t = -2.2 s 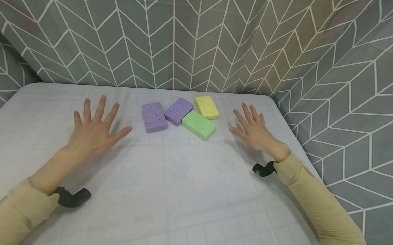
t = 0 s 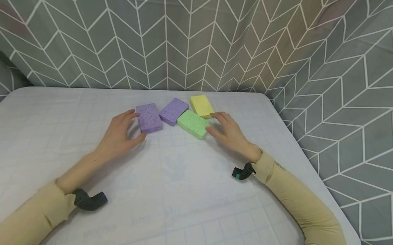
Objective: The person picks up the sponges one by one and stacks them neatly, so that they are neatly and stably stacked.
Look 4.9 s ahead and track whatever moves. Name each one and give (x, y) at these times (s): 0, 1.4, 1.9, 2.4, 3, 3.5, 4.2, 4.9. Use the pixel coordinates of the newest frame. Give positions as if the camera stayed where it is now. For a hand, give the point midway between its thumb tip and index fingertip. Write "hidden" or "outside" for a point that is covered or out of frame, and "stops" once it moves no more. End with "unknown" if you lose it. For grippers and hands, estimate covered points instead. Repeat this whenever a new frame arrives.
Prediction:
green sponge: (193, 124) (193, 124) (194, 123) (195, 124) (195, 124) (194, 124) (191, 127) (188, 130)
left hand: (139, 125) (132, 122) (132, 122) (132, 121) (135, 122) (140, 125) (144, 129) (152, 134)
right hand: (208, 122) (203, 129) (203, 129) (203, 129) (204, 129) (203, 129) (202, 130) (199, 133)

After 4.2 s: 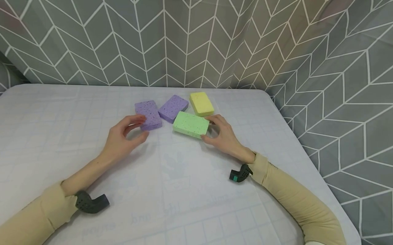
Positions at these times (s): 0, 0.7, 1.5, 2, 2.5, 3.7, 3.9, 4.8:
green sponge: (191, 125) (188, 128) (184, 134) (182, 138) (181, 141) (179, 143) stops
left hand: (142, 127) (151, 132) (156, 136) (158, 139) (160, 142) (161, 145) stops
right hand: (202, 128) (199, 131) (196, 135) (194, 138) (193, 140) (192, 143) stops

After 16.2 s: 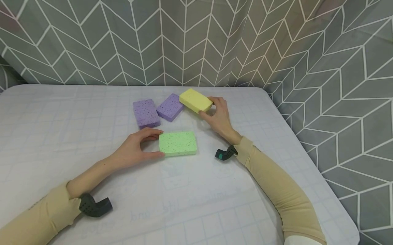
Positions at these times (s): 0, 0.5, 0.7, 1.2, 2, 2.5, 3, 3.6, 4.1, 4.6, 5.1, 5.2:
yellow sponge: (196, 101) (192, 103) (191, 104) (189, 106) (188, 109) (187, 110) (186, 112) (186, 116) (184, 118) (183, 122) (182, 125) (182, 126)
right hand: (202, 105) (200, 106) (198, 107) (197, 109) (197, 112) (196, 113) (195, 114) (195, 117) (195, 120) (193, 123) stops

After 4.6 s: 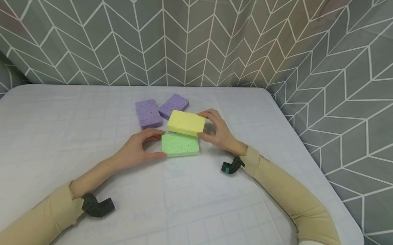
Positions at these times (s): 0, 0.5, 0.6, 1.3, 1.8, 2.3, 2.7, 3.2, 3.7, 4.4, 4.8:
yellow sponge: (186, 123) (185, 126) (185, 127) (183, 132) (182, 135) (182, 137) stops
right hand: (196, 124) (195, 127) (195, 127) (194, 131) (193, 134) (192, 135) (191, 137) stops

